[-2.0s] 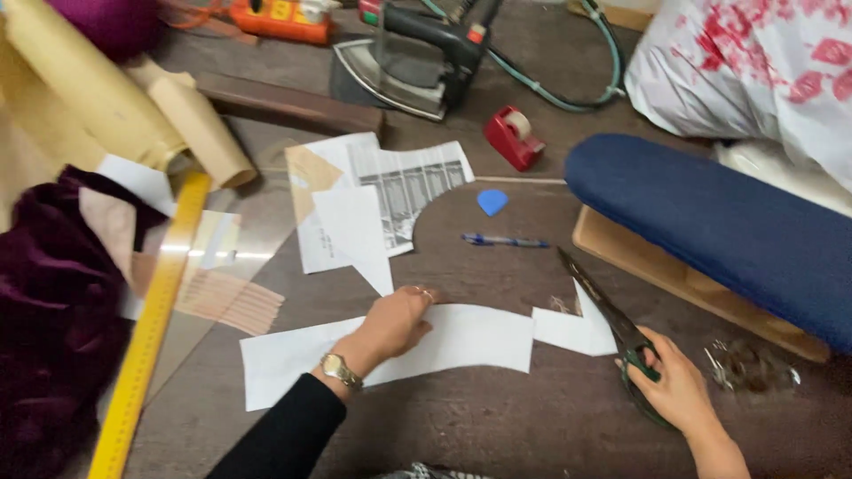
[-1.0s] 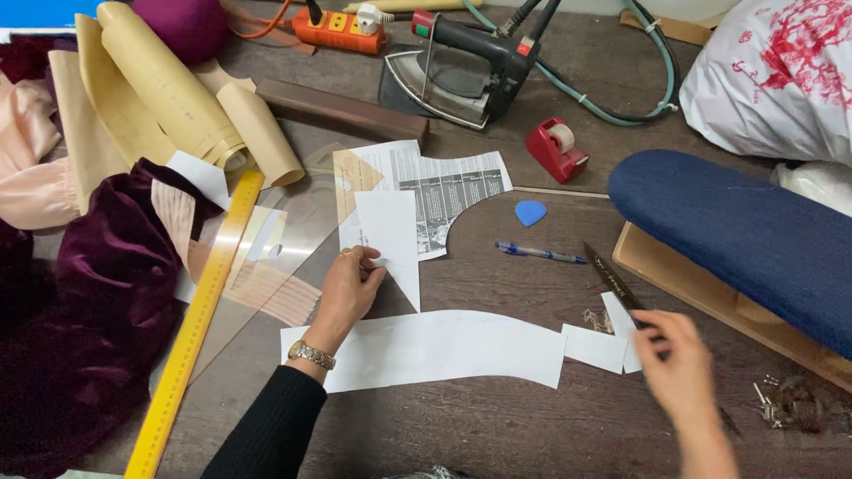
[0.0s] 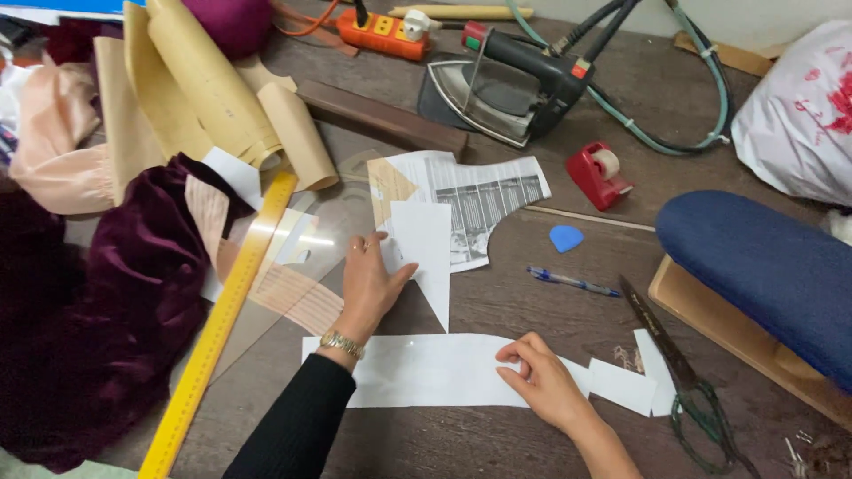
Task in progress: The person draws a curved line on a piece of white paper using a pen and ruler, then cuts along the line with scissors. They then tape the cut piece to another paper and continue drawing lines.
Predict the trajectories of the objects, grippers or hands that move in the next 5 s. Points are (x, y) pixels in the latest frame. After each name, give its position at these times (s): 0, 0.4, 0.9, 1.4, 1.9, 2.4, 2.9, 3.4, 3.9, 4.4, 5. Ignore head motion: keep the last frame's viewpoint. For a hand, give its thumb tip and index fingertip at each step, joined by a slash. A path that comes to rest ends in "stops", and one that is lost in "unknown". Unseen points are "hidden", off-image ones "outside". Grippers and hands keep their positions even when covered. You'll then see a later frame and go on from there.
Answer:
triangular white paper piece: (423, 250) (428, 244) (429, 238) (492, 280) (524, 310) (522, 307) (545, 331) (534, 334) stops
long curved white paper strip: (437, 370) (437, 370) (437, 370) (437, 370) (437, 370) (437, 370) (437, 370) (441, 391) (436, 406) (434, 411) (434, 416)
left hand: (413, 267)/(382, 235) (421, 247)/(394, 218) (415, 240)/(407, 221) (485, 291)/(472, 288) (464, 349)/(459, 341) (508, 342)/(509, 328) (484, 318)/(479, 305) (458, 387)/(456, 350) (456, 368)/(460, 364) (454, 402)/(461, 373) (456, 398)/(459, 378)
right hand: (501, 367)/(495, 363) (507, 368)/(506, 353) (498, 386)/(496, 371) (573, 330)/(554, 315) (592, 353)/(585, 344) (545, 353)/(541, 340) (590, 348)/(591, 344) (587, 354)/(591, 351) (588, 353)/(592, 355) stops

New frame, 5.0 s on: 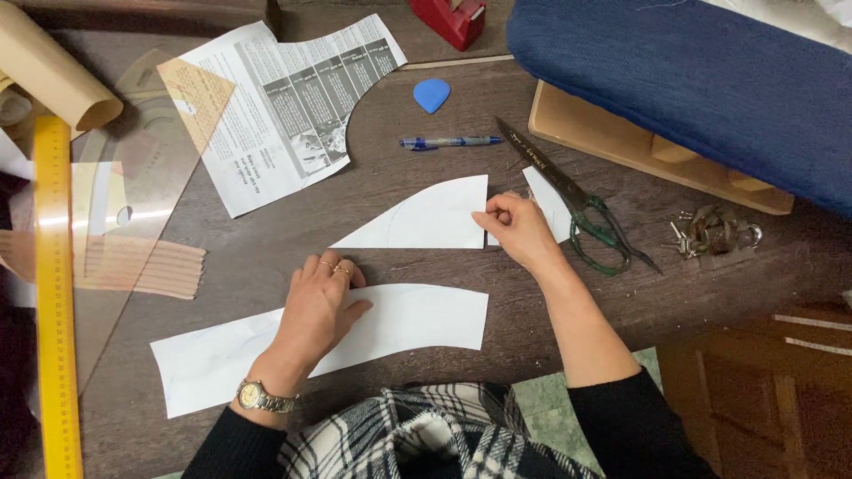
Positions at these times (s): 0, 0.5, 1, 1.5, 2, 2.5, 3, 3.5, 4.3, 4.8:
long curved white paper strip: (333, 335) (326, 310) (326, 306) (329, 302) (295, 315) (307, 312) stops
left hand: (361, 308)/(357, 288) (344, 270)/(344, 265) (340, 262)/(345, 261) (342, 261)/(342, 258) (366, 281)/(371, 264) (399, 301)/(410, 276) stops

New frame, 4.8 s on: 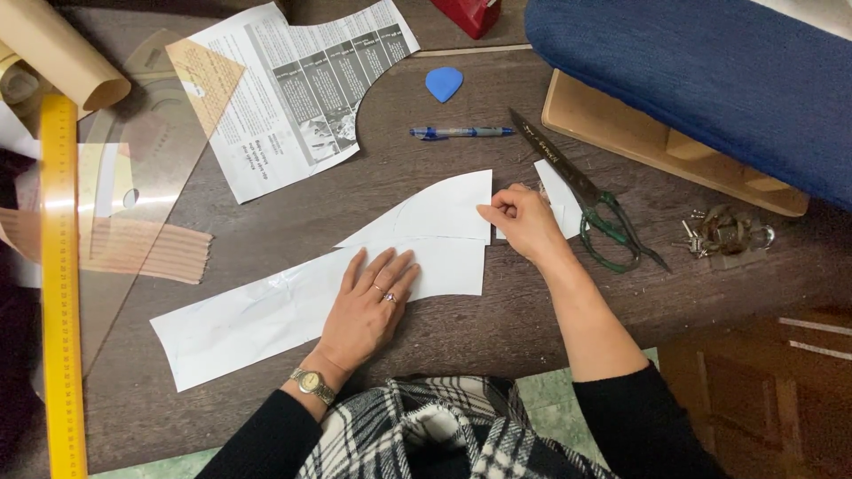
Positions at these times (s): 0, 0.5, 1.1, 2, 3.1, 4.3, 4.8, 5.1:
long curved white paper strip: (315, 301) (316, 301) (316, 300) (316, 300) (319, 299) (318, 298) (343, 290) (346, 291)
left hand: (407, 294)/(417, 268) (407, 294)/(418, 267) (407, 293)/(418, 266) (404, 297)/(421, 265) (394, 297)/(410, 260) (396, 289)/(406, 261) (377, 258)/(361, 226) (375, 256)/(361, 226)
right hand: (483, 213)/(492, 217) (483, 212)/(492, 218) (482, 211)/(491, 217) (432, 275)/(413, 250) (476, 280)/(465, 260) (473, 271)/(465, 261) stops

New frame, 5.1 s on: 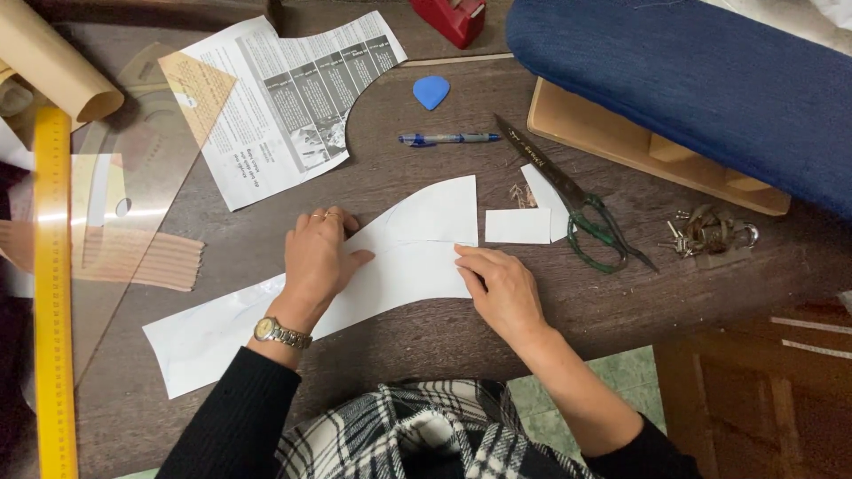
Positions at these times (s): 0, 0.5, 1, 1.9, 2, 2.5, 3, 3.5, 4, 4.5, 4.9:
triangular white paper piece: (426, 217) (426, 211) (474, 200) (441, 277) (440, 280) (441, 276) (436, 275) (434, 276) (435, 274) (433, 276) (437, 282)
long curved white paper strip: (335, 295) (319, 298) (309, 179) (298, 250) (296, 251) (290, 253) stops
left hand: (365, 261)/(351, 232) (359, 253)/(348, 242) (349, 234)/(345, 232) (373, 295)/(365, 275) (366, 286)/(357, 271) (373, 296)/(355, 283) (363, 281)/(352, 284) (361, 279)/(353, 282) (362, 278)/(353, 280) (362, 279)/(353, 281) (369, 286)/(358, 287)
right hand: (462, 269)/(455, 266) (473, 255)/(486, 215) (466, 196)/(469, 159) (479, 248)/(477, 251) (478, 250)/(477, 251) (477, 244)/(474, 247) (470, 246)/(475, 251) (469, 248)/(477, 254) (471, 246)/(480, 253) (469, 247)/(478, 233) (472, 252)/(481, 231)

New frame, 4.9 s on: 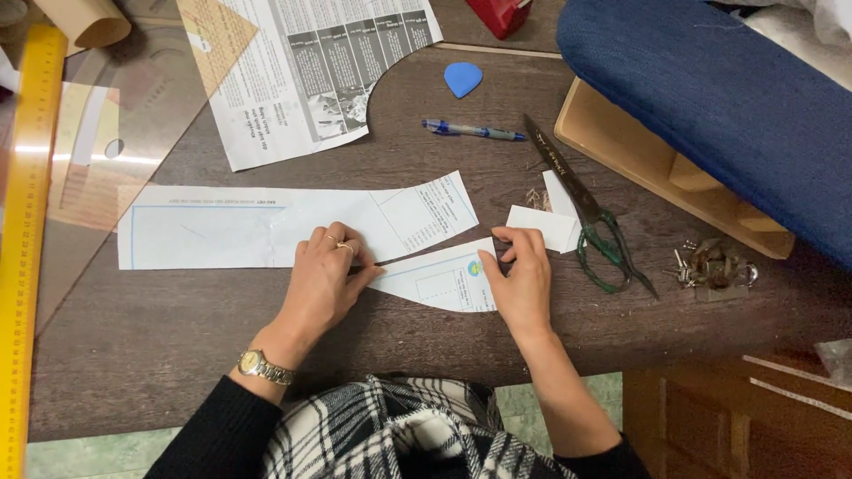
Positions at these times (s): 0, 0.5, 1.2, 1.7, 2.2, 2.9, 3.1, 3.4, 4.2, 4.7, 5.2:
left hand: (375, 275)/(364, 273) (371, 265)/(362, 269) (373, 267)/(361, 271) (373, 267)/(361, 270) (355, 283)/(343, 273) (350, 283)/(340, 277) (350, 278)/(340, 276) (348, 277)/(341, 275) (416, 304)/(423, 272) (420, 296)/(426, 267) (431, 292)/(431, 256)
right hand: (485, 254)/(498, 234) (477, 254)/(477, 239) (474, 256)/(472, 241) (472, 255)/(470, 240) (472, 256)/(467, 242) (472, 257)/(468, 242) (471, 256)/(468, 242) (468, 258)/(468, 242) (469, 256)/(471, 236) (477, 247)/(472, 237) (484, 25)/outside

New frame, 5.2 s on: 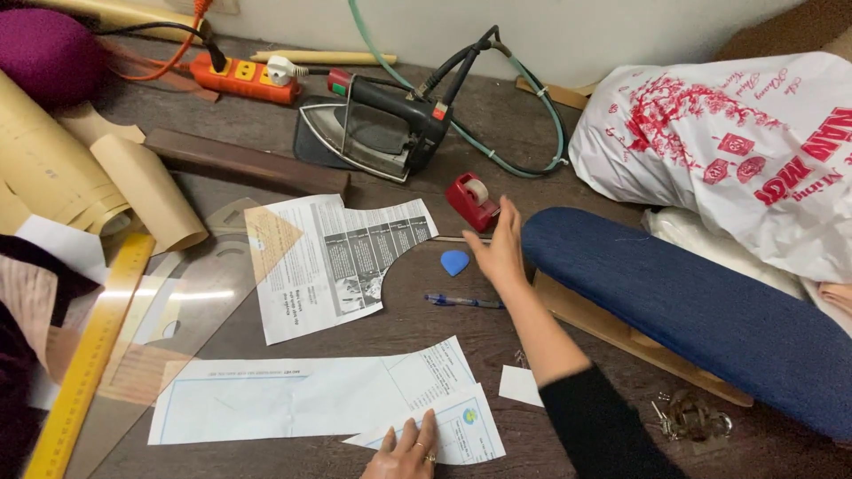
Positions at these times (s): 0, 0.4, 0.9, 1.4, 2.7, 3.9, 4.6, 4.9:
red tape dispenser: (473, 201) (473, 196) (400, 300) (359, 362) (367, 372) (372, 369) stops
left hand: (432, 456)/(430, 417) (432, 464)/(432, 438) (422, 463)/(426, 440) (419, 462)/(426, 437) (418, 465)/(427, 440) (386, 400)/(379, 353) stops
right hand: (467, 232)/(504, 197) (459, 212)/(488, 196) (391, 331)/(402, 284) (356, 390)/(357, 343) (456, 348)/(445, 348) (391, 374)/(392, 364) (460, 370)/(465, 367) (477, 364)/(480, 362)

